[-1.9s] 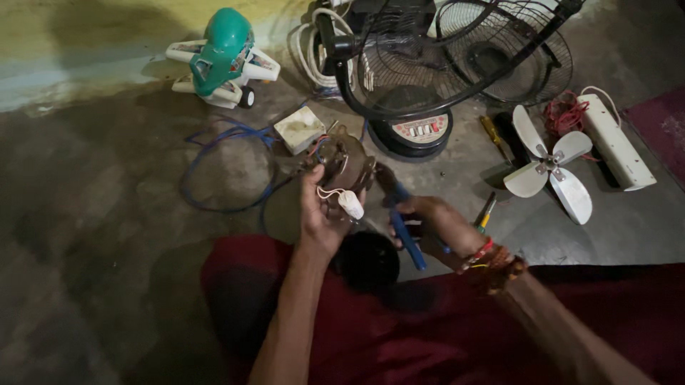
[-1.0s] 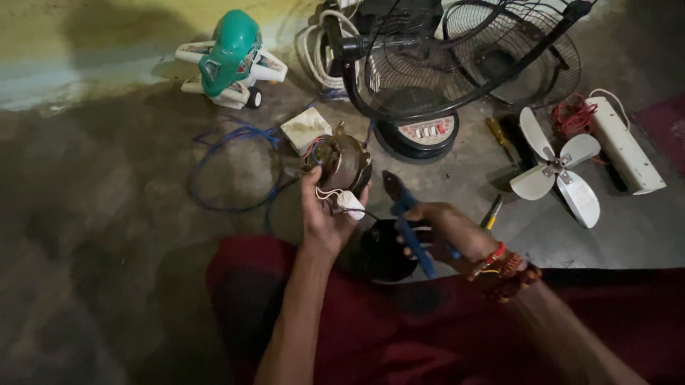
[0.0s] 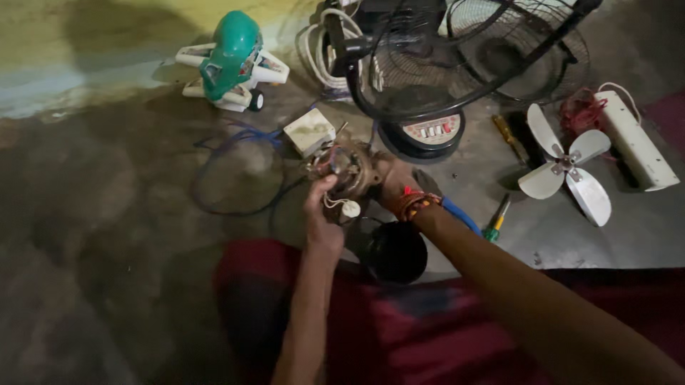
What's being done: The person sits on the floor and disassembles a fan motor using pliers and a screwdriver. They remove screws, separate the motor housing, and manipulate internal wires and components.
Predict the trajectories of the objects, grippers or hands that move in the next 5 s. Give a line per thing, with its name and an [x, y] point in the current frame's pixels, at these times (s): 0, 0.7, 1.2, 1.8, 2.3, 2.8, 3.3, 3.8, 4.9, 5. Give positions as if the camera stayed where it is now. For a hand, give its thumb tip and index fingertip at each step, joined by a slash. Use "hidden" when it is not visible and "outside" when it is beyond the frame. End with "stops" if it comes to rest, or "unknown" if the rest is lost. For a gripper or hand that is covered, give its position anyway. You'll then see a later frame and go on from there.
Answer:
left hand: [327, 178]/[336, 171] [316, 175]/[343, 165] [302, 175]/[348, 166] [303, 174]/[359, 171] [297, 174]/[355, 173] [302, 172]/[356, 171] [307, 167]/[366, 173] [322, 173]/[355, 156] [330, 182]/[369, 157] [335, 183]/[370, 160]
right hand: [364, 180]/[360, 169] [409, 167]/[419, 153] [400, 168]/[407, 158] [399, 169]/[409, 161] [400, 168]/[406, 160] [401, 165]/[409, 159] [396, 168]/[394, 163] [401, 171]/[396, 159] [405, 163]/[401, 157] [409, 165]/[404, 164]

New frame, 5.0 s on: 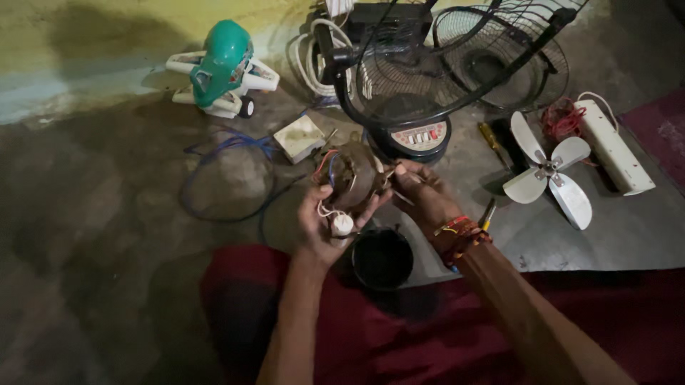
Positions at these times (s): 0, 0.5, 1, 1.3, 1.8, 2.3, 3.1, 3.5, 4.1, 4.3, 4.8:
yellow-handled screwdriver: [493, 143] [493, 143] [493, 143] [493, 143] [493, 143] [493, 143] [493, 143] [483, 131] [471, 156] [466, 155] [433, 155]
left hand: [327, 187]/[361, 164] [329, 181]/[368, 170] [320, 182]/[363, 166] [319, 181]/[359, 164] [316, 179]/[348, 159] [330, 183]/[360, 168] [343, 190]/[363, 175] [338, 187]/[358, 174] [339, 188]/[357, 177] [342, 188]/[354, 186] [345, 190]/[362, 185]
right hand: [400, 169]/[395, 168] [407, 173]/[404, 169] [405, 176]/[398, 176] [406, 177]/[399, 176] [397, 180]/[394, 188] [397, 184]/[387, 191] [391, 194]/[386, 180] [477, 155]/[475, 140] [461, 173]/[469, 165] [453, 173]/[464, 160] [406, 173]/[420, 140]

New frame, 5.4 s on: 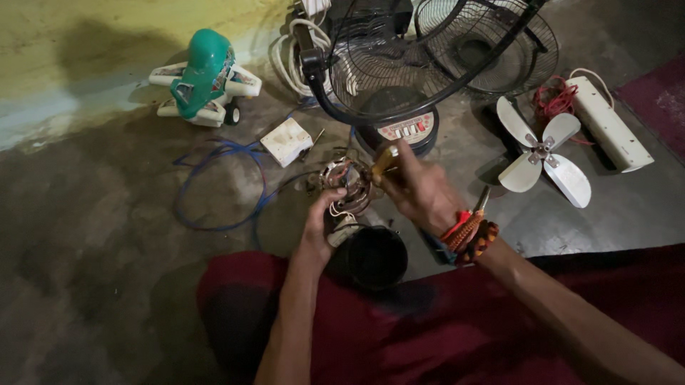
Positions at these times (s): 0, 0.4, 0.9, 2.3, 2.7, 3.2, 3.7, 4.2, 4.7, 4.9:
yellow-handled screwdriver: [382, 166] [382, 164] [392, 171] [410, 178] [392, 178] [398, 175] [396, 175] [400, 177] stops
left hand: [337, 194]/[354, 190] [336, 194]/[354, 189] [337, 193]/[355, 189] [332, 191]/[355, 185] [330, 190]/[352, 175] [324, 188]/[352, 172] [323, 188]/[353, 172] [326, 188]/[355, 176] [329, 189]/[361, 180] [326, 186]/[357, 177]
right hand: [379, 175]/[384, 153] [376, 177]/[381, 156] [381, 184]/[389, 163] [402, 198]/[400, 190] [380, 196]/[380, 187] [387, 193]/[385, 183] [389, 194]/[388, 183] [393, 192]/[387, 186] [393, 187]/[392, 199] [395, 184]/[394, 197]

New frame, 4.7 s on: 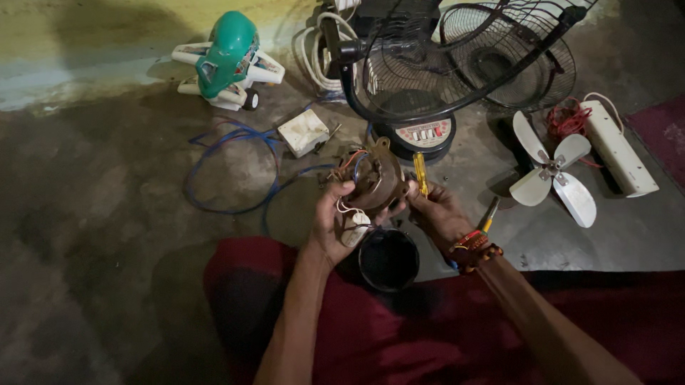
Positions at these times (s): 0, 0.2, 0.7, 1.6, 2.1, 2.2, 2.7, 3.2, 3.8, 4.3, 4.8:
metal fan motor with white capacitor: [372, 178] [373, 178] [360, 174] [361, 181] stops
yellow-handled screwdriver: [422, 179] [421, 180] [416, 179] [460, 169] [466, 180] stops
left hand: [349, 183]/[380, 178] [347, 179]/[376, 174] [341, 178]/[365, 173] [348, 194]/[360, 186] [354, 188]/[367, 192] stops
right hand: [410, 188]/[406, 200] [411, 186]/[408, 198] [412, 183]/[403, 197] [449, 182]/[448, 172] [388, 182]/[385, 172] [388, 182]/[384, 171] [389, 183]/[384, 172] [388, 183]/[385, 175] [381, 186]/[391, 177] [386, 188]/[391, 176] [404, 191]/[395, 180]

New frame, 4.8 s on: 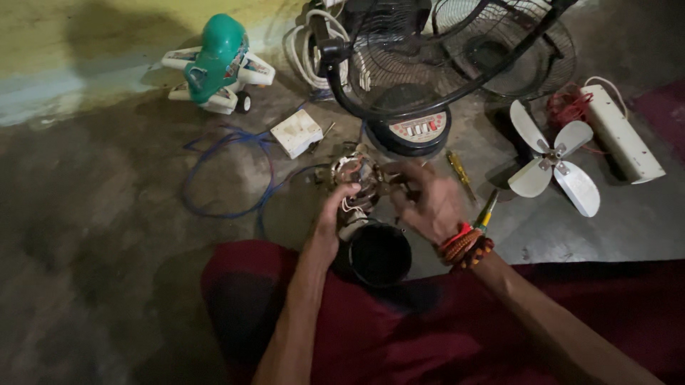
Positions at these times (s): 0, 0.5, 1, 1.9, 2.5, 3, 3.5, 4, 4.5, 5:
metal fan motor with white capacitor: [354, 179] [360, 180] [366, 182] [368, 184] stops
left hand: [350, 186]/[363, 187] [354, 191]/[366, 188] [368, 193]/[370, 183] [374, 196]/[372, 177] [371, 195]/[371, 172] [373, 194]/[372, 176] [373, 194]/[373, 176] [374, 197]/[376, 176] [378, 196]/[372, 172] [379, 196]/[355, 167]
right hand: [399, 187]/[389, 176] [400, 189]/[394, 174] [394, 190]/[401, 184] [399, 199]/[405, 178] [398, 190]/[404, 178] [398, 194]/[402, 185] [397, 195]/[404, 177] [407, 205]/[402, 184] [411, 195]/[411, 179] [460, 177]/[465, 168]

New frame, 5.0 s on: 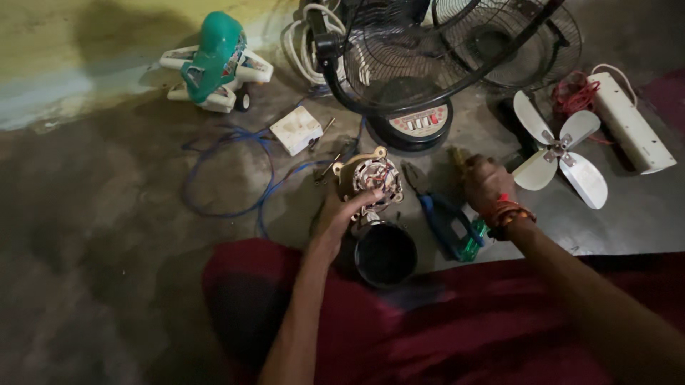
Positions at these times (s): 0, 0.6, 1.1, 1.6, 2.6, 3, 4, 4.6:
metal fan motor with white capacitor: [370, 182] [371, 183] [373, 184] [372, 185] [371, 187] [379, 189] [374, 189] [357, 199]
yellow-handled screwdriver: [459, 163] [414, 137] [418, 135] [427, 133] [349, 133] [326, 133] [382, 140] [463, 169]
left hand: [377, 195]/[353, 166] [378, 195]/[356, 166] [380, 199]/[361, 171] [377, 199]/[361, 168] [376, 201]/[366, 175] [384, 201]/[347, 169] [385, 202]/[348, 171] [446, 171]/[437, 138]
right hand: [461, 174]/[466, 165] [406, 152]/[411, 132] [402, 149]/[412, 130] [416, 143]/[427, 129] [359, 134]/[354, 127] [332, 137]/[325, 117] [391, 143]/[387, 137] [471, 182]/[468, 178]

